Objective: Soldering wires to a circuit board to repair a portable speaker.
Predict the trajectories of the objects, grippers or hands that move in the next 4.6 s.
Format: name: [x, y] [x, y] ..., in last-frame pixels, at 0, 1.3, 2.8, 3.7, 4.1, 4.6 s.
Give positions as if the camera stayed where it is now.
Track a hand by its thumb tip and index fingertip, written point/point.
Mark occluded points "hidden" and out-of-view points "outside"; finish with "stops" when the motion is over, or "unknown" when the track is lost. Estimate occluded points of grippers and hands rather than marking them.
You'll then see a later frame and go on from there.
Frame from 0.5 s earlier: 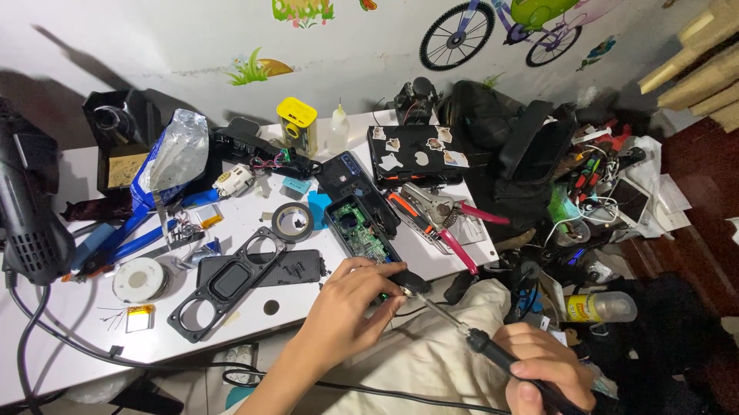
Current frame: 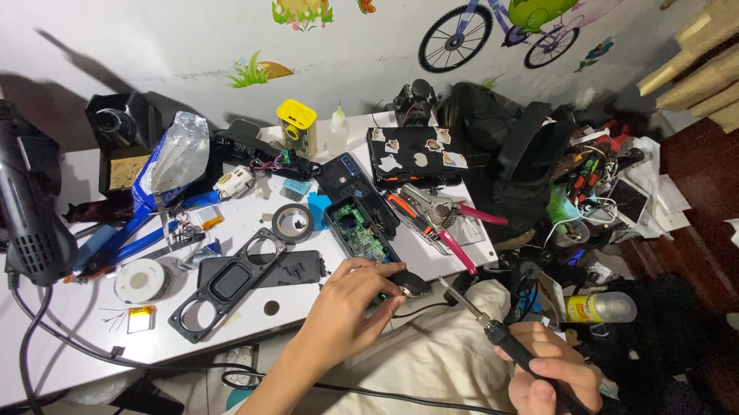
left hand: [403, 300]/[396, 295] [400, 297]/[393, 295] [400, 298]/[393, 294] [400, 297]/[393, 292] [400, 302]/[389, 293] [321, 277]/[331, 272]

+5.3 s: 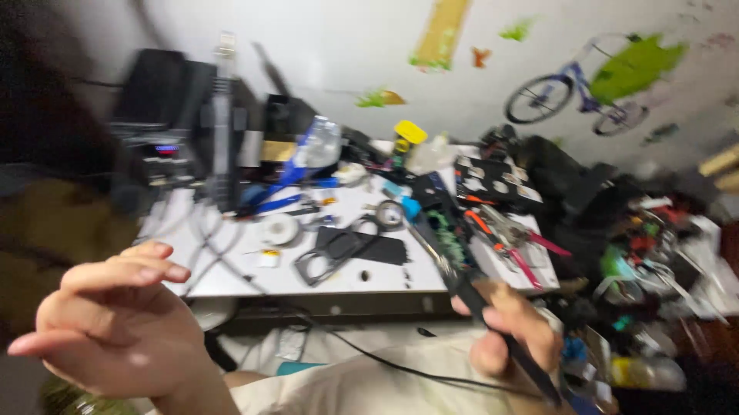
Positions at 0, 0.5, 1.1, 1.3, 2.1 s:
black-handled soldering iron: [469, 295] [191, 187] [256, 118] [250, 128] [154, 181]
left hand: [30, 354]/[124, 328] outside outside outside outside
right hand: [486, 346]/[488, 312] [298, 174]/[297, 157] [293, 112]/[294, 106] [285, 114]/[290, 117] [435, 203]/[415, 150]

